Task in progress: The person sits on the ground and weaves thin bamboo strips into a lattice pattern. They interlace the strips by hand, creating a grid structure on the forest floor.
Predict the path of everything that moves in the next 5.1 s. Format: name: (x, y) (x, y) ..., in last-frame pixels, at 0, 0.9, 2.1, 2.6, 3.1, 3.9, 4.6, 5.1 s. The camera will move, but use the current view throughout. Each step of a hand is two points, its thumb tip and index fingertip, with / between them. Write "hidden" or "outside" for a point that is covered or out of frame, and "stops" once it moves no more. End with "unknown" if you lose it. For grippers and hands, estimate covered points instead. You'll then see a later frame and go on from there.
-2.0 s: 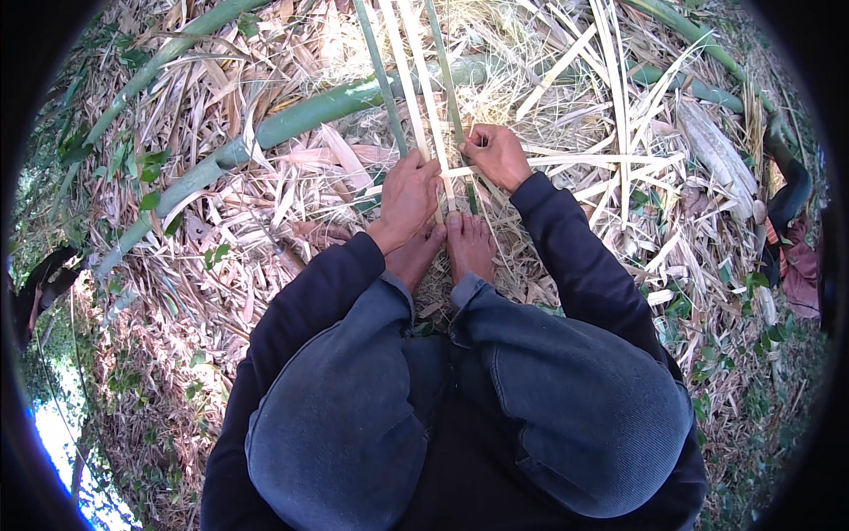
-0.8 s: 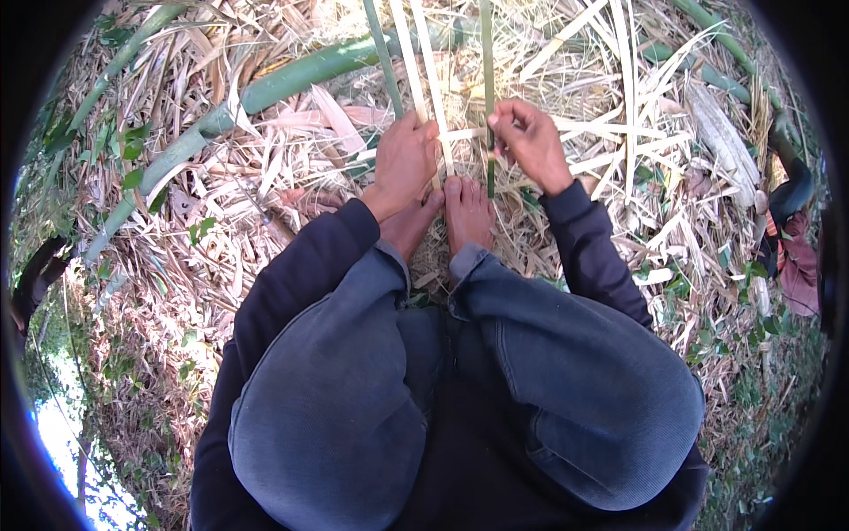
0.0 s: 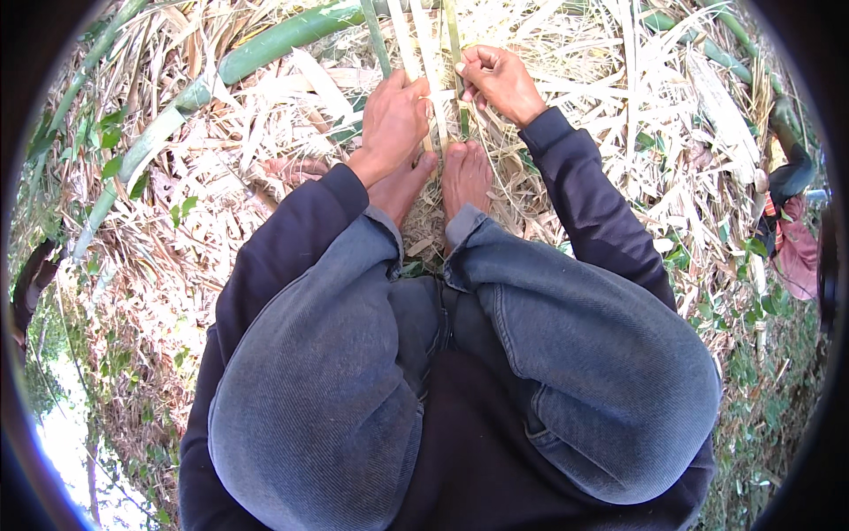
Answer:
narrow green bamboo strip: (451, 20) (450, 25) outside stops
pale bamboo strip: (557, 86) (557, 86) (533, 79) (535, 81) (537, 84) (538, 88) stops
left hand: (426, 102)/(425, 97) (425, 101)/(426, 93) (384, 112)/(382, 103) (386, 111)/(379, 110) (368, 116)/(360, 115) (328, 143)/(324, 142) (360, 114)/(357, 114) (366, 114)/(362, 112)
right hand: (459, 66)/(459, 73) (455, 78)/(455, 83) (483, 89)/(481, 83) (483, 93)/(482, 90) (488, 95)/(487, 90) (483, 87)/(484, 85) (479, 93)/(480, 92) (478, 92)/(478, 91)

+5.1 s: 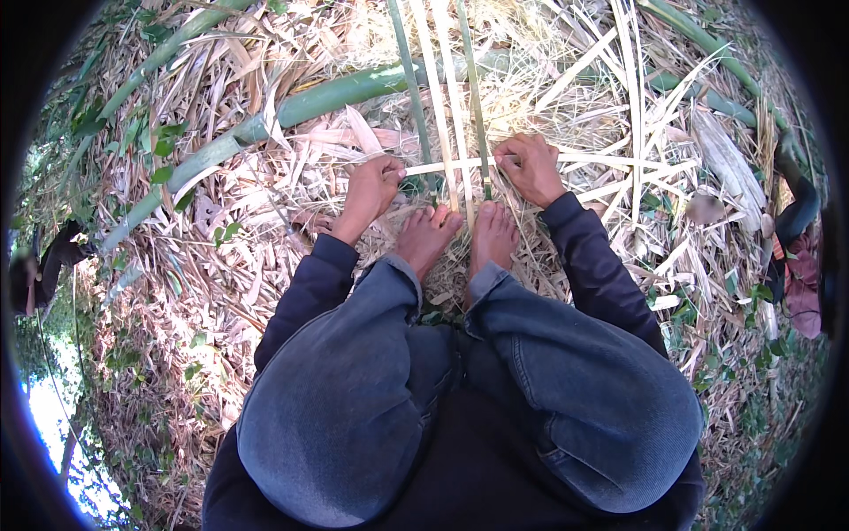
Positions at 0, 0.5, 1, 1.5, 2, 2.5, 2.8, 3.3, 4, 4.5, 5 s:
bamboo strip with green and pale sides: hidden hidden hidden (696, 85) (678, 90) (710, 83) (732, 92) (591, 124) (563, 156) (582, 165) (586, 155)
left hand: (402, 173)/(398, 171) (408, 151)/(403, 150) (422, 141)/(415, 145) (395, 142)/(395, 143) (385, 152)/(385, 156) (398, 157)/(397, 158) (396, 155)/(395, 157) (390, 129)/(393, 116) (408, 139)/(417, 144) (402, 142)/(409, 140) (420, 137)/(417, 132)
right hand: (501, 160)/(501, 159) (484, 143)/(488, 146) (481, 141)/(486, 146) (579, 110)/(576, 113) (632, 113)/(634, 111) (695, 98)/(697, 98) (742, 86)/(740, 81) (589, 126)/(595, 137) (553, 162)/(564, 162) (570, 166)/(568, 157) (574, 157)/(572, 149)

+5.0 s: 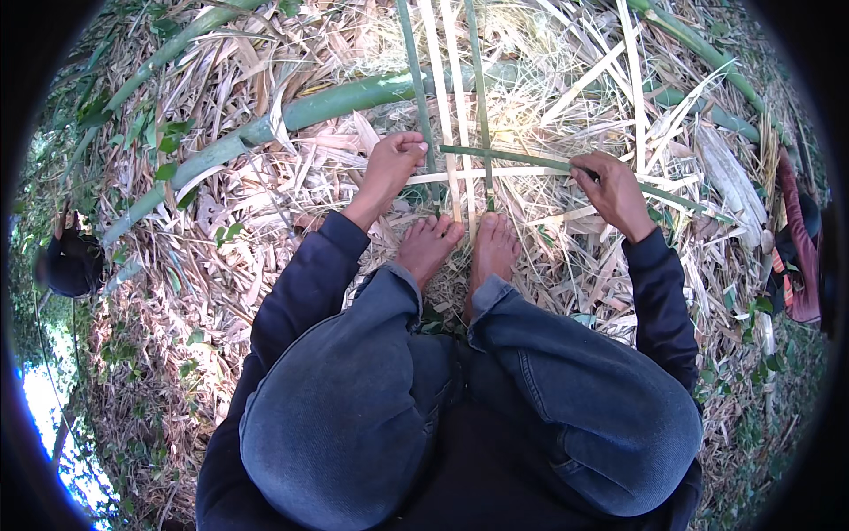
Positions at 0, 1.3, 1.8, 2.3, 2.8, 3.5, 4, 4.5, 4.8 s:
bamboo strip with green and pale sides: (590, 170) (599, 165) (597, 159) (596, 153) (587, 150) (570, 141) (564, 142) (567, 148) (584, 149)
left hand: (425, 146)/(423, 140) (431, 150)/(427, 150) (431, 150)/(427, 149) (422, 150)/(421, 147) (422, 151)/(420, 150) (423, 151)/(422, 152) (426, 150)/(425, 152) (411, 147)/(422, 140) (402, 145)/(411, 139)
right hand: (578, 172)/(576, 163) (573, 162)/(572, 155) (569, 155)/(567, 149) (563, 153)/(560, 146) (561, 151)/(559, 145) (552, 144)/(550, 139) (551, 145)/(549, 140) (560, 148)/(557, 142) (565, 149)/(562, 141)

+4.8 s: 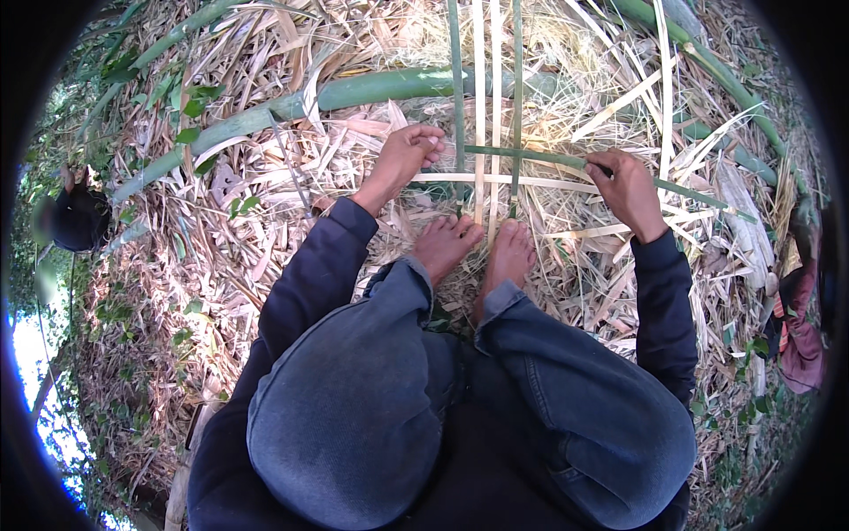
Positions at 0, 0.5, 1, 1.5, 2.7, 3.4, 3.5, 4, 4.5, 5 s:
bamboo strip with green and pale sides: (613, 170) (626, 175) (626, 177) (629, 183) (650, 203) (649, 197) (648, 196) (645, 185) (634, 167) (631, 158)
left hand: (432, 140)/(442, 136) (447, 147)/(452, 142) (431, 141)/(438, 136) (415, 139)/(422, 134) (487, 90)/(492, 90) (494, 71)/(487, 55) (493, 63)/(484, 46) (496, 58)/(489, 51) (498, 57)/(492, 54) (491, 54)/(491, 53)
right hand: (593, 167)/(591, 159) (602, 169)/(601, 162) (605, 172)/(603, 164) (608, 180)/(614, 174) (631, 192)/(636, 200) (626, 183)/(632, 192) (623, 181)/(630, 189) (621, 172)/(627, 172) (614, 159)/(619, 161) (608, 149)/(612, 154)

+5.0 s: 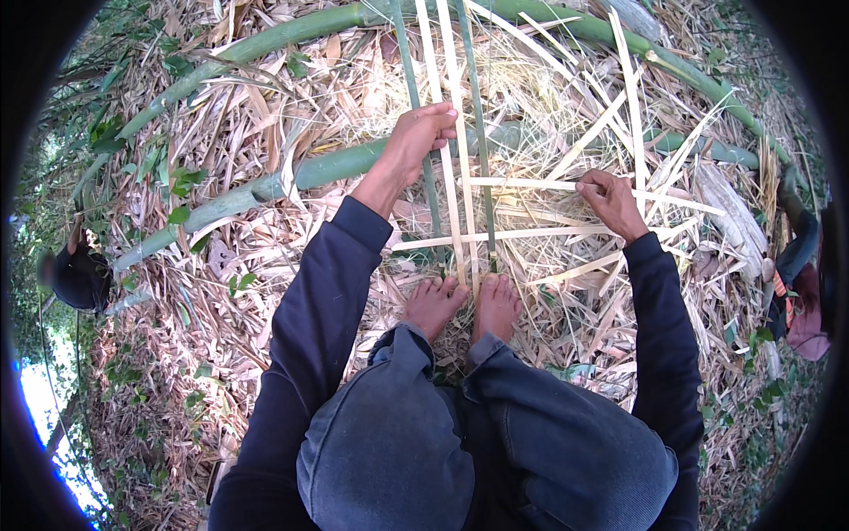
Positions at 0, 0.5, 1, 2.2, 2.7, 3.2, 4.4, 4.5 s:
bamboo strip with green and pale sides: (604, 190) (596, 184) (605, 188) (591, 182) (589, 180) (585, 171) (580, 182) (580, 182)
left hand: (451, 114)/(453, 110) (450, 119)/(449, 111) (444, 134)/(451, 123) (453, 198)/(452, 179) (453, 198)/(449, 180) (453, 196)/(450, 178) (433, 188)/(428, 181) (435, 187)/(432, 184)
right hand: (579, 186)/(585, 189) (569, 181)/(579, 188) (553, 186)/(551, 172) (515, 180)/(529, 178) (512, 183)/(525, 175) (511, 178)/(519, 168) (499, 184)/(516, 182) (500, 183)/(518, 181)

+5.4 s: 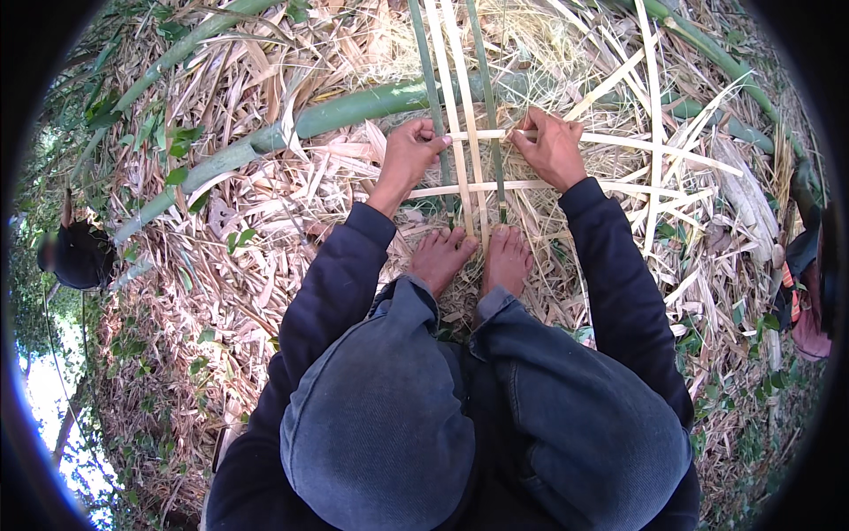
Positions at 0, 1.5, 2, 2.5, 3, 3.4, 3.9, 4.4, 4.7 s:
bamboo strip with green and pale sides: (597, 138) (599, 135) (606, 134) (600, 135) (596, 132) (598, 134) (591, 132) (589, 123) (580, 132)
left hand: (447, 136)/(443, 136) (449, 140)/(436, 140) (449, 137)/(435, 138) (453, 137)/(432, 139) (446, 136)/(434, 137) (436, 135)/(437, 130) (439, 136)/(436, 133) (437, 138)/(437, 135) (426, 139)/(428, 135)
right hand: (512, 134)/(529, 134) (508, 132)/(518, 128) (508, 131)/(514, 121) (508, 131)/(515, 124) (503, 132)/(514, 126) (506, 134)/(523, 129) (500, 134)/(515, 127) (475, 136)/(489, 124) (480, 137)/(489, 126)

